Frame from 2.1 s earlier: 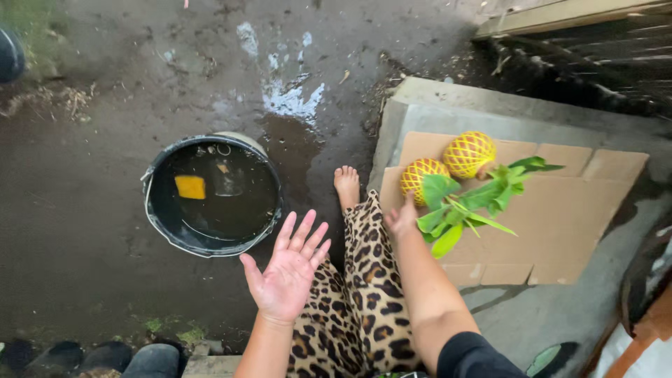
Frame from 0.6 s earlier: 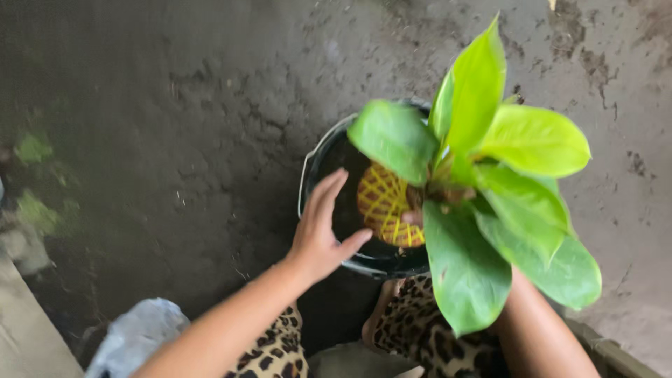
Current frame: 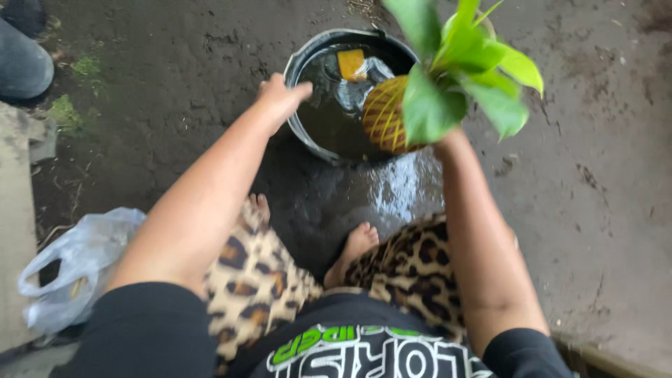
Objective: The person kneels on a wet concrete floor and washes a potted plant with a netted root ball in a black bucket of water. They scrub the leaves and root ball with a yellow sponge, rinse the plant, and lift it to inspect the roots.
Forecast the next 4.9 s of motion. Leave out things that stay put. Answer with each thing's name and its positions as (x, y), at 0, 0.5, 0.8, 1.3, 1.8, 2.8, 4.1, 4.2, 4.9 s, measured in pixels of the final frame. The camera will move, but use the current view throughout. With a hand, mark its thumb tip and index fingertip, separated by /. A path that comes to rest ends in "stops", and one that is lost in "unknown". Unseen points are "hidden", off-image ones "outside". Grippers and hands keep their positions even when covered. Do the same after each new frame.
green leafy plant with yellow netted root ball: (436, 82) (457, 110) (406, 98) (359, 71) (290, 59) (290, 59) (290, 59) (290, 59) (282, 97)
black bucket with wire handle: (355, 97) (351, 110) (348, 103) (354, 112) (352, 117) (345, 124) (331, 134) (327, 132) (327, 129)
left hand: (317, 82)/(292, 75) (335, 102)/(307, 108) (314, 122)/(275, 133) (300, 133)/(297, 147) (293, 130)/(294, 149) (283, 123)/(282, 133) (261, 110)/(247, 112) (269, 111)/(251, 104) (313, 135)/(292, 119)
right hand: (392, 98)/(402, 83) (441, 84)/(465, 58) (383, 100)/(406, 67) (343, 113)/(361, 85) (405, 95)/(423, 92) (408, 113)/(416, 117) (402, 140)/(418, 143) (428, 125)/(440, 136) (486, 76)/(492, 84)

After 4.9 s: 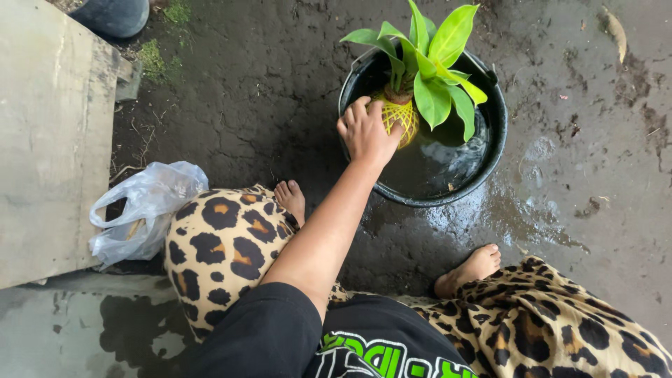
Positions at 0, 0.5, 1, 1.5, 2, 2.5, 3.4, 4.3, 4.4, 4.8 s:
green leafy plant with yellow netted root ball: (404, 86) (411, 85) (418, 92) (417, 116) (428, 120) (425, 120) (421, 133) (413, 151) stops
left hand: (399, 124)/(381, 103) (404, 128)/(374, 85) (403, 144)/(380, 104) (411, 132)/(398, 123) (376, 121)/(388, 123) (378, 123)/(381, 128) (403, 103)/(392, 91) (393, 130)/(384, 107) (397, 128)/(389, 106) (386, 90)/(386, 97)
right hand: (646, 99)/(651, 111) outside outside outside (503, 128)/(515, 117) (442, 124)/(481, 98) (447, 83)/(431, 74) (397, 135)/(391, 121) (393, 136)/(389, 124) (398, 136)/(395, 133)

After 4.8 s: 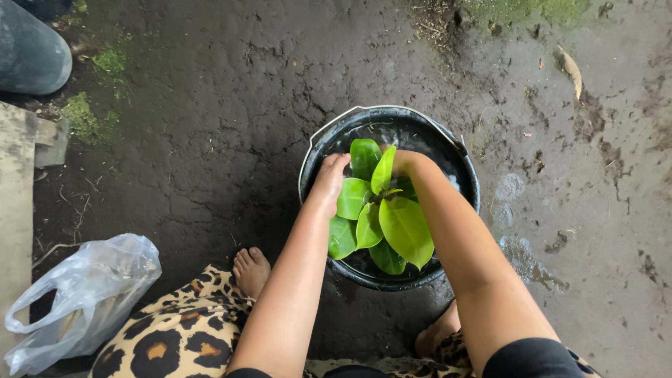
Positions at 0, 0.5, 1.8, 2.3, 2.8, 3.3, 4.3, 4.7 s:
green leafy plant with yellow netted root ball: (380, 205) (380, 205) (383, 182) (388, 179) (386, 191) (379, 176) (373, 173) (371, 177)
yellow sponge: hidden hidden (359, 176) (420, 187) (429, 166) (432, 160) (438, 209) (427, 197)
left hand: (350, 146)/(351, 147) (348, 131)/(347, 137) (355, 170)/(361, 167) (339, 150)/(343, 143) (372, 221)/(370, 208) (397, 209)/(399, 202) (393, 199)/(397, 193) (400, 223)/(398, 219)
right hand: (366, 191)/(363, 185) (358, 174)/(355, 165) (346, 174)/(346, 166) (409, 184)/(407, 181) (425, 167)/(428, 140) (420, 170)/(438, 143) (445, 214)/(437, 203) (413, 179)/(414, 166)

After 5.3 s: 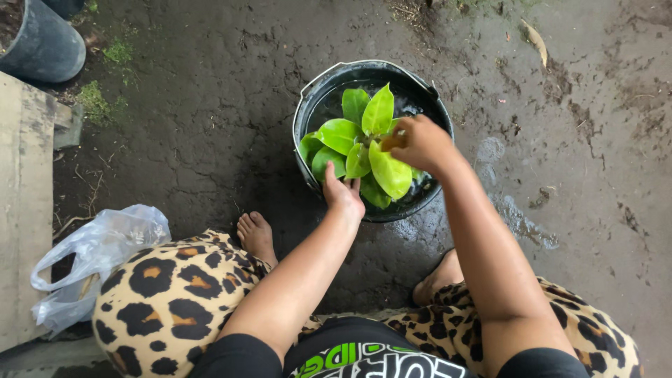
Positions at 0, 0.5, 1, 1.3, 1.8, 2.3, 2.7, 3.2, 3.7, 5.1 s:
green leafy plant with yellow netted root ball: (364, 142) (369, 139) (374, 136) (366, 137) (373, 135) (368, 137) (359, 136) (361, 135) (358, 135) (346, 135)
yellow sponge: (394, 140) (356, 141) (351, 147) (377, 120) (340, 139) (401, 120) (379, 155) (378, 192) (405, 143) (367, 171)
left hand: (327, 156)/(332, 155) (335, 154)/(351, 148) (323, 152)/(339, 146) (317, 139)/(329, 134) (320, 137)/(343, 130) (335, 148)/(326, 145) (370, 152)/(370, 159) (367, 148)/(376, 148) (354, 157)/(360, 153) (344, 154)/(369, 149)
right hand: (391, 151)/(396, 130) (355, 147)/(358, 132) (355, 137)/(354, 133) (375, 126)/(381, 116) (342, 143)/(345, 133) (401, 119)/(403, 112) (377, 168)/(378, 145) (385, 195)/(373, 188) (402, 152)/(408, 130) (368, 179)/(368, 166)

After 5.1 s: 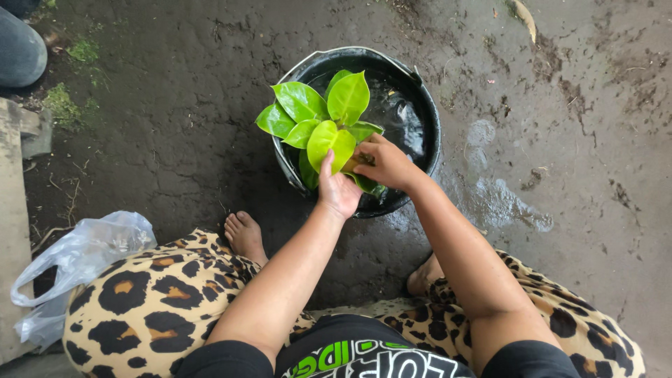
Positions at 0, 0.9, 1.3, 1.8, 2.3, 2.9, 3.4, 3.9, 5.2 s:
green leafy plant with yellow netted root ball: (330, 126) (334, 130) (330, 132) (337, 132) (334, 126) (338, 131) (339, 131) (345, 134) (336, 133)
yellow sponge: (354, 163) (400, 123) (395, 123) (389, 123) hidden hidden hidden (392, 118) hidden
left hand: (328, 146)/(355, 139) (343, 153)/(342, 152) (331, 171)/(338, 167) (384, 176)/(352, 154) (379, 177)/(367, 158) (388, 194)/(394, 192) (387, 182)/(387, 173) (365, 165)/(362, 153) (307, 143)/(321, 132)
right hand: (355, 171)/(354, 157) (400, 135)/(403, 112) (384, 139)/(382, 126) (387, 137)/(389, 119) (328, 165)/(330, 159) (349, 110)/(351, 116) (341, 87)/(344, 103) (391, 116)/(390, 111) (327, 122)/(326, 124)

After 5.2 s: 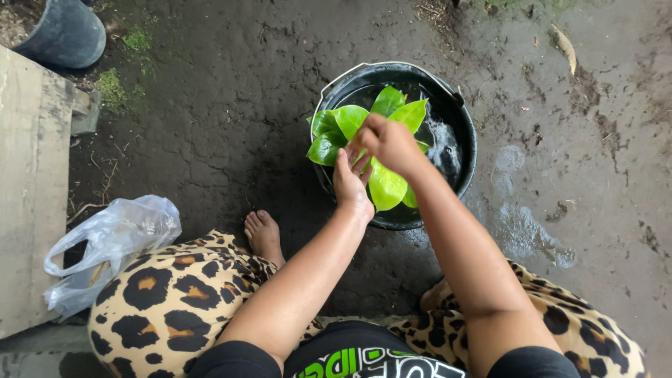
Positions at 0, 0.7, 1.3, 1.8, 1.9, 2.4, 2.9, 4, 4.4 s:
green leafy plant with yellow netted root ball: (370, 145) (375, 146) (374, 146) (375, 147) (375, 150) (377, 155) (377, 155) (399, 121) (403, 120)
left hand: (340, 151)/(355, 142) (363, 174)/(351, 170) (356, 167)/(349, 164) (346, 157)/(341, 152) (340, 160)/(335, 157) (335, 152)/(330, 151) (321, 146)/(338, 140) (303, 114)/(318, 106) (321, 130)/(338, 127)
right hand: (364, 133)/(362, 134) (434, 124)/(432, 129) (418, 142)/(415, 139) (415, 171)/(415, 170) (418, 171)/(417, 174) (382, 142)/(377, 142) (383, 136)/(381, 135) (380, 122)/(365, 121) (389, 115)/(377, 111)

